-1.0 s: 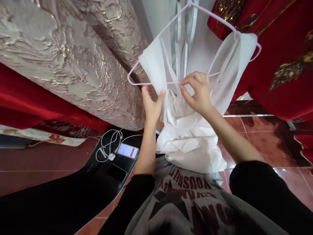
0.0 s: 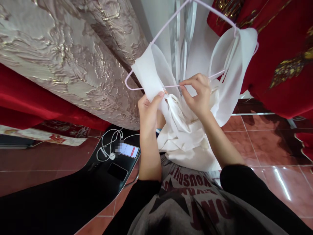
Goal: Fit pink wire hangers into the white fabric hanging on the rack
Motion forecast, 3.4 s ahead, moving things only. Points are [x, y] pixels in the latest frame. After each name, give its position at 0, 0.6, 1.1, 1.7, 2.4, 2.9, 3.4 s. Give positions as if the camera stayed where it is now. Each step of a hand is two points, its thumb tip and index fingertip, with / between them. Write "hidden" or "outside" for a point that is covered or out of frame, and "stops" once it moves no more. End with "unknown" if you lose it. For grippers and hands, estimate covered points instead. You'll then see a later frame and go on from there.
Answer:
pink wire hanger: [186, 84] [183, 84] [175, 86] [182, 85] [180, 87] [180, 87] [185, 87]
white sleeveless dress: [190, 120] [186, 121] [186, 122] [192, 118] [190, 118] [191, 121] [182, 125]
left hand: [163, 92]/[165, 93] [113, 88]/[110, 67] [148, 86]/[157, 87] [150, 83]/[157, 91] [148, 84]/[155, 90] [148, 85]/[154, 90] [154, 87]/[159, 90]
right hand: [181, 86]/[180, 86] [181, 86]/[179, 86] [192, 89]/[187, 83] [220, 73]/[223, 82] [223, 76]/[223, 82] [291, 36]/[289, 19] [189, 82]/[188, 81]

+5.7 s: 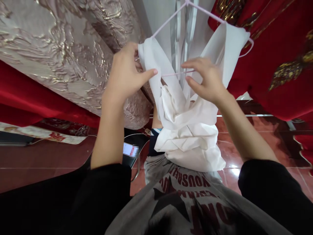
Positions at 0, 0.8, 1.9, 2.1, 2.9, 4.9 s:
pink wire hanger: [188, 72] [185, 87] [184, 87] [180, 88] [186, 85] [192, 84]
white sleeveless dress: [188, 116] [184, 123] [184, 125] [185, 125] [190, 122] [184, 124]
left hand: [151, 68]/[141, 54] [160, 95]/[158, 93] [122, 90]/[125, 82] [139, 87]/[146, 82] [148, 84]/[155, 88] [152, 85]/[159, 88]
right hand: [187, 79]/[183, 71] [177, 91]/[179, 89] [179, 89]/[180, 89] [180, 89]/[179, 89] [216, 100]/[214, 90] [200, 79]/[195, 79]

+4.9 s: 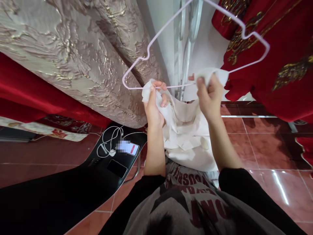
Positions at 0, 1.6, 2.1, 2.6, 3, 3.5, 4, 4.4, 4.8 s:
pink wire hanger: [195, 83] [197, 86] [198, 83] [189, 79] [193, 79] [196, 78] [192, 75] [191, 76] [195, 80]
white sleeveless dress: [186, 123] [182, 119] [186, 120] [196, 120] [196, 118] [192, 118] [190, 117] [191, 117] [190, 120]
left hand: [155, 84]/[162, 86] [138, 47]/[142, 42] [150, 54]/[149, 71] [139, 50]/[135, 63] [144, 51]/[142, 67] [153, 57]/[144, 56] [151, 70]/[145, 58] [149, 69]/[146, 58] [159, 100]/[149, 93]
right hand: [203, 78]/[198, 78] [196, 86]/[193, 90] [205, 84]/[200, 82] [268, 46]/[258, 43] [285, 6]/[283, 45] [257, 27]/[273, 47] unknown

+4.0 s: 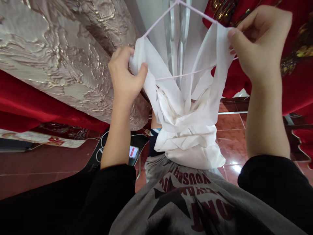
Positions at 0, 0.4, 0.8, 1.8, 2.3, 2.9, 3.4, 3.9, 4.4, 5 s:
pink wire hanger: [186, 74] [185, 75] [189, 80] [189, 82] [184, 84] [177, 87] [180, 87] [181, 86] [187, 84] [192, 85]
white sleeveless dress: [187, 116] [188, 116] [186, 119] [186, 122] [182, 124] [184, 121] [185, 122] [186, 121] [187, 124] [182, 126]
left hand: [145, 72]/[138, 60] [142, 70]/[139, 60] [154, 102]/[144, 95] [139, 75]/[144, 75] [138, 90]/[147, 87] [139, 87]/[148, 91] [138, 86]/[147, 91] [137, 86]/[147, 91] [143, 86]/[150, 91] [126, 93]/[137, 88]

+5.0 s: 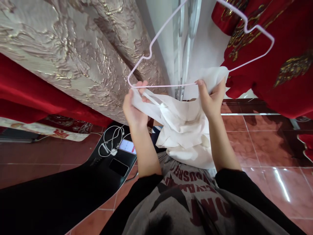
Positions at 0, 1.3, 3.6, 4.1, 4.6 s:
pink wire hanger: [198, 83] [192, 77] [194, 79] [191, 81] [192, 81]
white sleeveless dress: [186, 124] [195, 120] [189, 118] [188, 120] [186, 122]
left hand: [131, 88]/[142, 84] [147, 52]/[128, 60] [170, 85]/[159, 81] [163, 94]/[161, 92] [118, 71]/[119, 65]
right hand: [200, 83]/[205, 78] [280, 46]/[288, 25] [193, 79]/[191, 80] [188, 77]/[192, 84] [191, 78]/[195, 85]

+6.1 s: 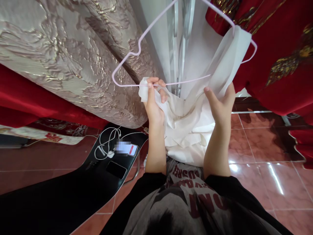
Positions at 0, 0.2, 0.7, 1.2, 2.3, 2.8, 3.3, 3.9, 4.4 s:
pink wire hanger: [185, 82] [186, 82] [184, 82] [187, 81] [190, 83] [193, 74] [191, 77] stops
white sleeveless dress: [190, 119] [190, 119] [190, 120] [183, 124] [178, 121] [182, 119] [192, 118] [193, 117] [194, 115]
left hand: [148, 80]/[157, 82] [148, 80]/[156, 83] [148, 80]/[157, 83] [152, 81]/[159, 84] [120, 46]/[133, 56] [145, 53]/[136, 70] [142, 52]/[123, 63] [138, 51]/[120, 64] [138, 53]/[120, 65]
right hand: [207, 89]/[214, 77] [214, 77]/[217, 73] outside/[267, 6] [195, 73]/[192, 73] [194, 78]/[196, 77] [212, 70]/[211, 67] unknown

